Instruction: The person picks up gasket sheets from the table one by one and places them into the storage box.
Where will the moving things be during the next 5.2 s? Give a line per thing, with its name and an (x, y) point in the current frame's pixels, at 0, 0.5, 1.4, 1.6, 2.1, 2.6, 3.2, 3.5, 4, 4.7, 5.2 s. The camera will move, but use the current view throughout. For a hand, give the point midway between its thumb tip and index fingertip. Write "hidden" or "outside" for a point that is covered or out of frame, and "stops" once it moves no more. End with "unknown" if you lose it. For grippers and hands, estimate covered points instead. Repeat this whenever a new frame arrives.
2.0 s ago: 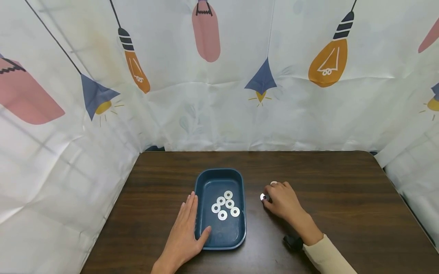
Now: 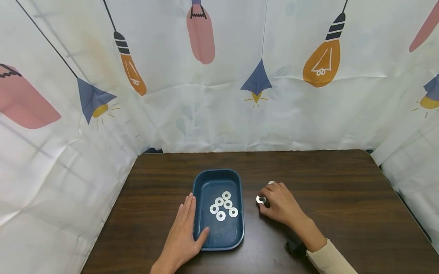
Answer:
small silver ring gasket: (260, 199) (259, 197) (249, 200) (246, 202) (239, 205) (237, 208) (232, 211) (231, 212) (229, 214) (232, 224) (232, 224)
right hand: (255, 202) (254, 199) (243, 203) (240, 205) (232, 209) (229, 212) (224, 214) (224, 215) (222, 216) (233, 207) (243, 202)

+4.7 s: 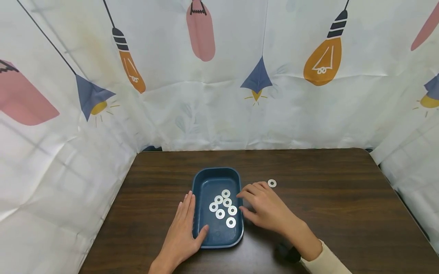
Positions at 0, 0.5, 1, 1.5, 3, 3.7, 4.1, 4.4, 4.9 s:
right hand: (232, 206) (243, 200) (250, 196) (255, 194) (265, 191) (269, 186) (267, 185) (266, 183) (269, 185)

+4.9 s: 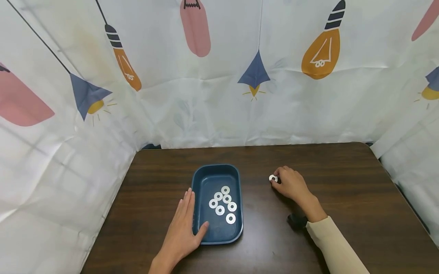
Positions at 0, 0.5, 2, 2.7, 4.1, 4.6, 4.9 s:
small silver ring gasket: (273, 178) (273, 179) (274, 182) (275, 184) (268, 187) (262, 188) (260, 188)
right hand: (269, 181) (270, 183) (268, 185) (269, 187) (263, 190) (258, 191) (255, 192)

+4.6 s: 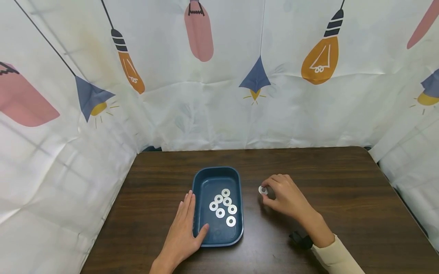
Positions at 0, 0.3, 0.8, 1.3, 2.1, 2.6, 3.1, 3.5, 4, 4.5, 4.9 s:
small silver ring gasket: (263, 190) (260, 190) (256, 193) (252, 196) (242, 200) (237, 202) (231, 208) (228, 211) (220, 216) (217, 226) (217, 226)
right hand: (258, 193) (256, 194) (251, 197) (246, 200) (235, 203) (230, 206) (222, 213) (219, 216) (213, 221) (209, 220) (218, 214)

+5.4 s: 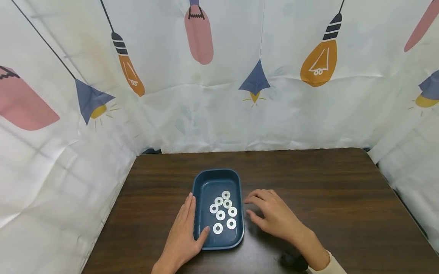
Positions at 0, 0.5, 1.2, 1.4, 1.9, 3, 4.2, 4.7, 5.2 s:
right hand: (240, 211) (259, 209) (273, 210) (276, 210) (282, 211) (295, 218) (305, 215) (302, 217) (299, 220)

